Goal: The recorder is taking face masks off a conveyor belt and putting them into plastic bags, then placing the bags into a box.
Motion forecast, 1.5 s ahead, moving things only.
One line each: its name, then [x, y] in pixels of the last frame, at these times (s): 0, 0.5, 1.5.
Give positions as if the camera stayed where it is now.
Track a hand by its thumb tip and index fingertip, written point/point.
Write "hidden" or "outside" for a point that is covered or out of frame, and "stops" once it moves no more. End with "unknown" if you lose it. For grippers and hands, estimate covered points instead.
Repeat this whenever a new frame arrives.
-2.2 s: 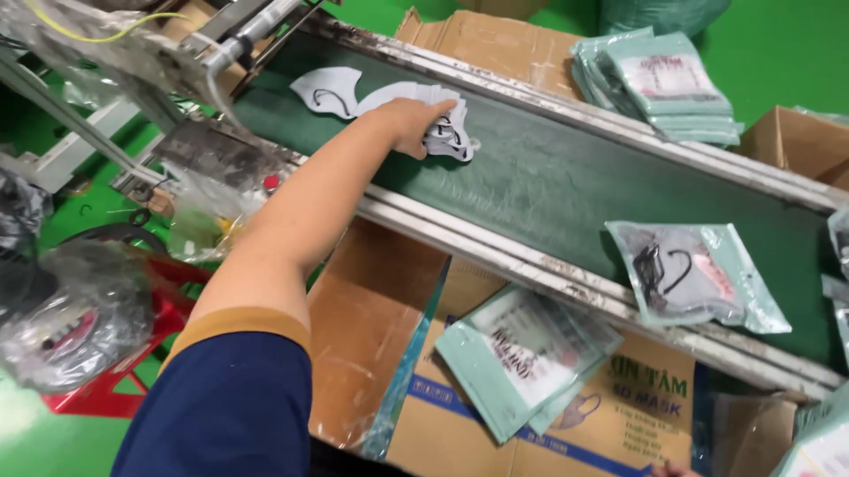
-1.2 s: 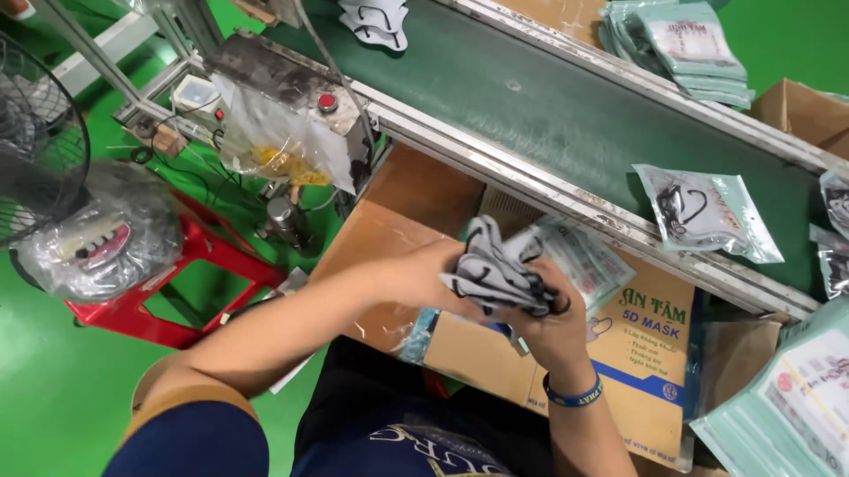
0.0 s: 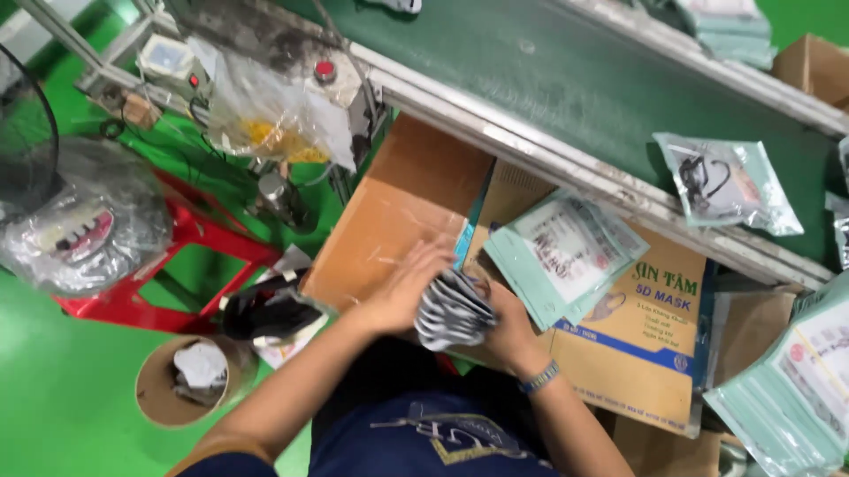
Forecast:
stack of grey face masks: [454, 311] [494, 286] [491, 357]
left hand: [443, 303]/[451, 272] [462, 327]/[482, 259] [495, 352]/[498, 329]
right hand: [454, 326]/[458, 288] [484, 310]/[483, 298] [530, 294]/[539, 282]

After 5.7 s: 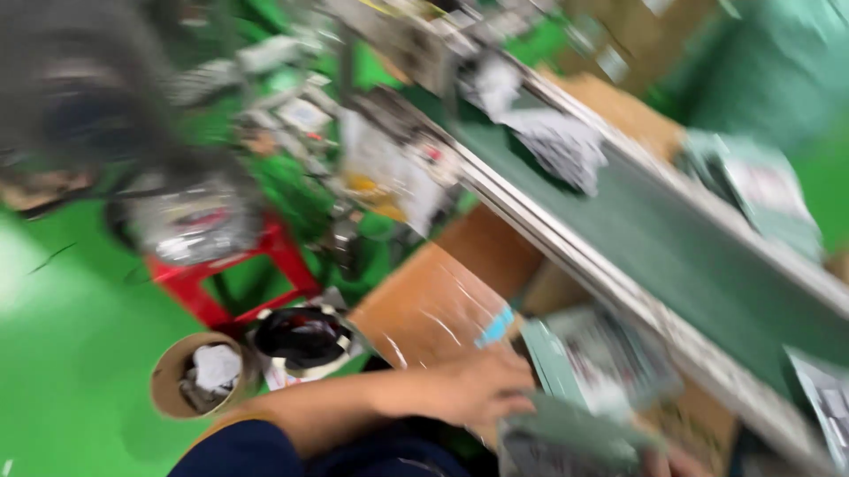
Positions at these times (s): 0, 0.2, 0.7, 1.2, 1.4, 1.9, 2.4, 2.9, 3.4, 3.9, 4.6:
stack of grey face masks: [564, 457] [584, 429] [611, 404] [614, 400] [616, 412] [595, 421] [835, 355] stops
mint-green plastic zip bag: [570, 444] [589, 419] [615, 397] [617, 396] [620, 407] [604, 400] [831, 352] stops
stack of grey face masks: [560, 146] [560, 146] [560, 146] [560, 146] [560, 146] [560, 146] [564, 157] [670, 243] [571, 356] [492, 358] [508, 385]
left hand: [526, 413]/[527, 395] [524, 391]/[525, 373] [555, 404]/[571, 388] [559, 408]/[574, 396] [551, 408]/[564, 397] [571, 354]/[585, 324] [544, 188]/[595, 154] [635, 259]/[658, 216] [531, 387]/[565, 329] [472, 376]/[489, 329] [489, 405]/[507, 351]
right hand: [651, 449]/[646, 444] [603, 432]/[605, 422] [575, 418]/[574, 407] [577, 425]/[577, 411] [584, 438]/[585, 423] [603, 458]/[604, 441] [722, 447]/[749, 442] [590, 335]/[659, 312] [548, 393]/[581, 358] [482, 389]/[504, 363] [481, 410]/[503, 377]

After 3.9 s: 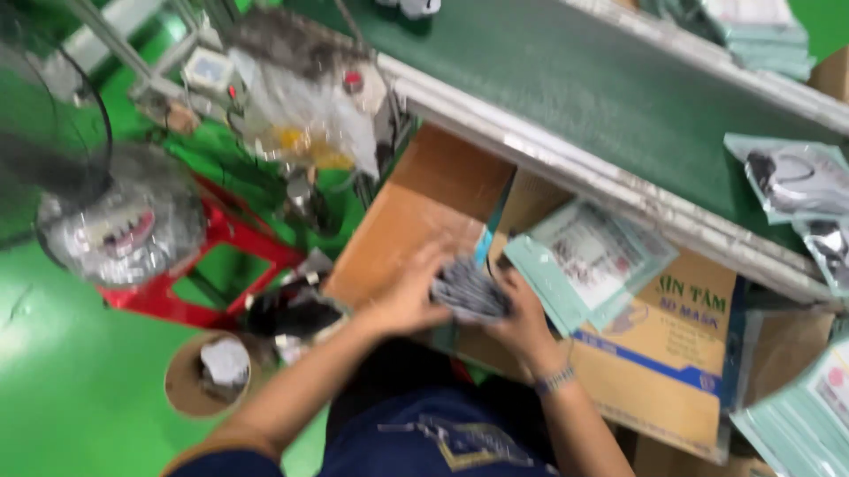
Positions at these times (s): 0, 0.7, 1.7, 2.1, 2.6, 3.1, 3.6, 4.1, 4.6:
stack of grey face masks: [468, 290] [486, 315] [513, 370] [516, 338] [562, 269] [515, 383] [520, 386] stops
mint-green plastic zip bag: [584, 262] [584, 262] [571, 263] [555, 263] [589, 281] [524, 375] [526, 363] [534, 362] [527, 359]
left hand: [455, 312]/[459, 261] [466, 346]/[474, 284] [510, 367]/[520, 340] [500, 342]/[517, 314] [522, 277]/[527, 266] [526, 397]/[538, 393] [517, 351]/[519, 329] [507, 352]/[503, 331] [516, 353]/[517, 340]
right hand: [469, 322]/[485, 290] [474, 341]/[489, 302] [552, 298]/[555, 277] [564, 268]/[552, 258] [512, 296]/[531, 255] [495, 376]/[504, 328] [542, 358]/[539, 347] [570, 360]/[566, 350] [547, 360]/[546, 351]

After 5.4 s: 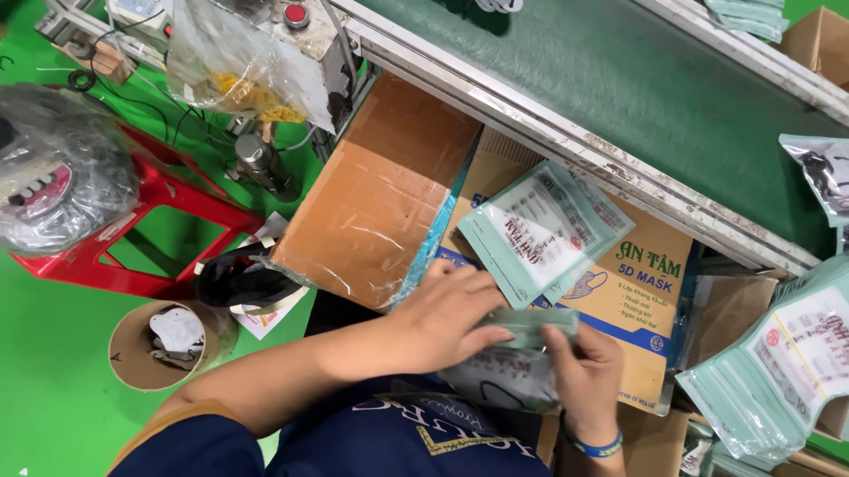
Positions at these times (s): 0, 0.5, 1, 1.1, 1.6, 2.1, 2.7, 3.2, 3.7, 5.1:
stack of grey face masks: [504, 375] [500, 367] [494, 361] [493, 360] [495, 372] [496, 365] [504, 358] [512, 362] hidden hidden
stack of grey face masks: [499, 5] [499, 5] [499, 5] [499, 5] [499, 5] [499, 5] [499, 5] [499, 5] outside [437, 302]
left hand: [498, 331]/[500, 315] [475, 320]/[469, 308] [491, 327]/[489, 308] [489, 328]/[487, 313] [486, 334]/[487, 317] [489, 334]/[489, 325] [480, 329]/[482, 317] [498, 311]/[489, 295] [454, 0]/outside [429, 298]/[443, 250]
right hand: [544, 333]/[541, 323] [569, 336]/[567, 321] [522, 332]/[522, 318] [523, 333]/[522, 321] [517, 335]/[517, 323] [514, 337]/[512, 328] [532, 337]/[534, 330] [597, 333]/[591, 329] unknown

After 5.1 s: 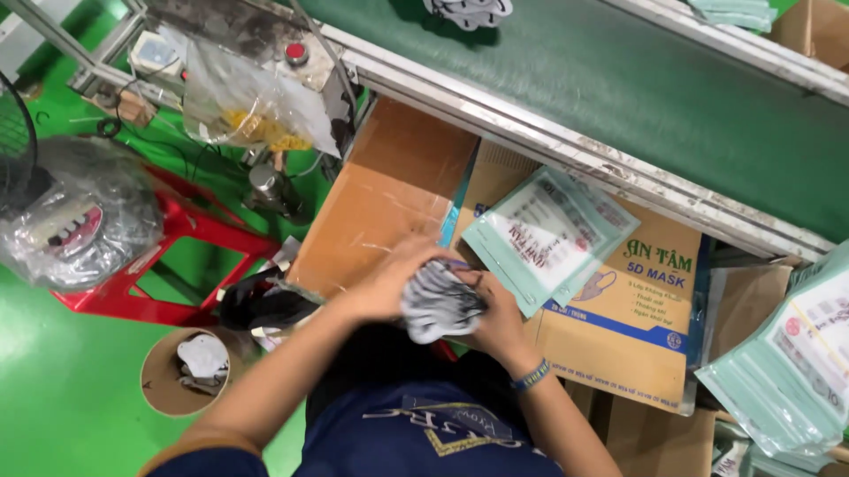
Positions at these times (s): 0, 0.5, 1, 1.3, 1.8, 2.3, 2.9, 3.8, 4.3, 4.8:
stack of grey face masks: [442, 301] [480, 276] [432, 332] [451, 292] [480, 327] [528, 256] [516, 363] [512, 363] [733, 98] [733, 98]
mint-green plastic zip bag: [547, 238] [547, 238] [547, 238] [544, 235] [529, 239] [553, 268] [516, 350] [517, 347] [714, 97] [714, 97]
stack of grey face masks: [467, 11] [467, 11] [467, 11] [467, 11] [467, 11] [467, 11] [467, 11] [467, 11] outside outside
left hand: [436, 300]/[446, 253] [426, 329]/[453, 236] [420, 310]/[433, 289] [425, 292]/[454, 247] [470, 329]/[482, 303] [502, 265]/[504, 261] [491, 349]/[491, 326] [512, 308]/[498, 300] [476, 17]/outside [497, 5]/outside
right hand: [440, 321]/[461, 269] [461, 312]/[468, 277] [485, 312]/[477, 296] [504, 288]/[510, 281] [527, 245]/[516, 233] [490, 281]/[502, 241] [522, 336]/[518, 323] [572, 326]/[572, 314] unknown

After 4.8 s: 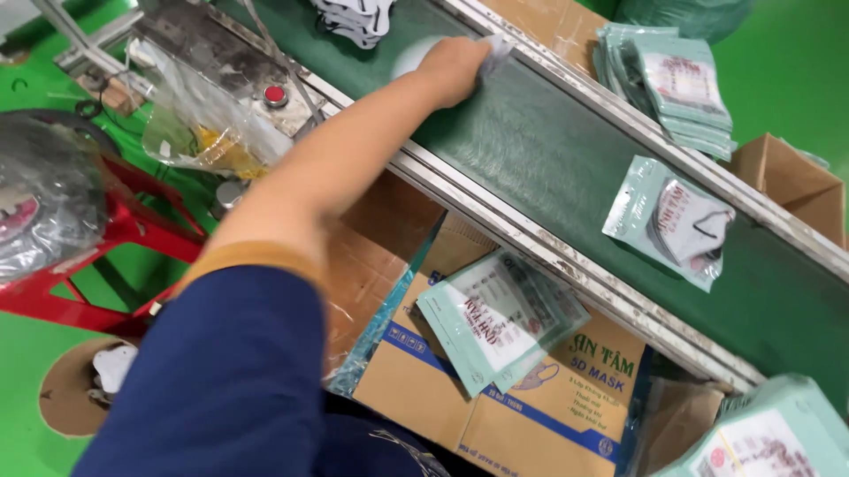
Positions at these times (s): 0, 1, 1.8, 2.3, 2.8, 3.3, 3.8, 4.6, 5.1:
stack of grey face masks: [458, 58] [376, 359] [370, 419] [398, 418] [398, 368] [446, 335] [421, 475] [421, 476] outside
mint-green plastic zip bag: [496, 319] [496, 319] [496, 319] [490, 318] [465, 351] [465, 355] outside outside [410, 474]
left hand: [475, 71]/[484, 55] [376, 367]/[392, 306] [315, 418]/[355, 364] [403, 407]/[420, 376] [394, 354]/[424, 336] [430, 332]/[440, 315] [429, 463]/[436, 437] [412, 422]/[409, 414] [406, 412]/[391, 396]
right hand: [608, 471]/[738, 401] [374, 375]/[405, 324] [395, 424]/[395, 389] [463, 353]/[472, 340] [487, 339]/[472, 328] [420, 365]/[440, 325] [429, 443]/[437, 400] [470, 432]/[466, 416] [500, 430]/[496, 416]

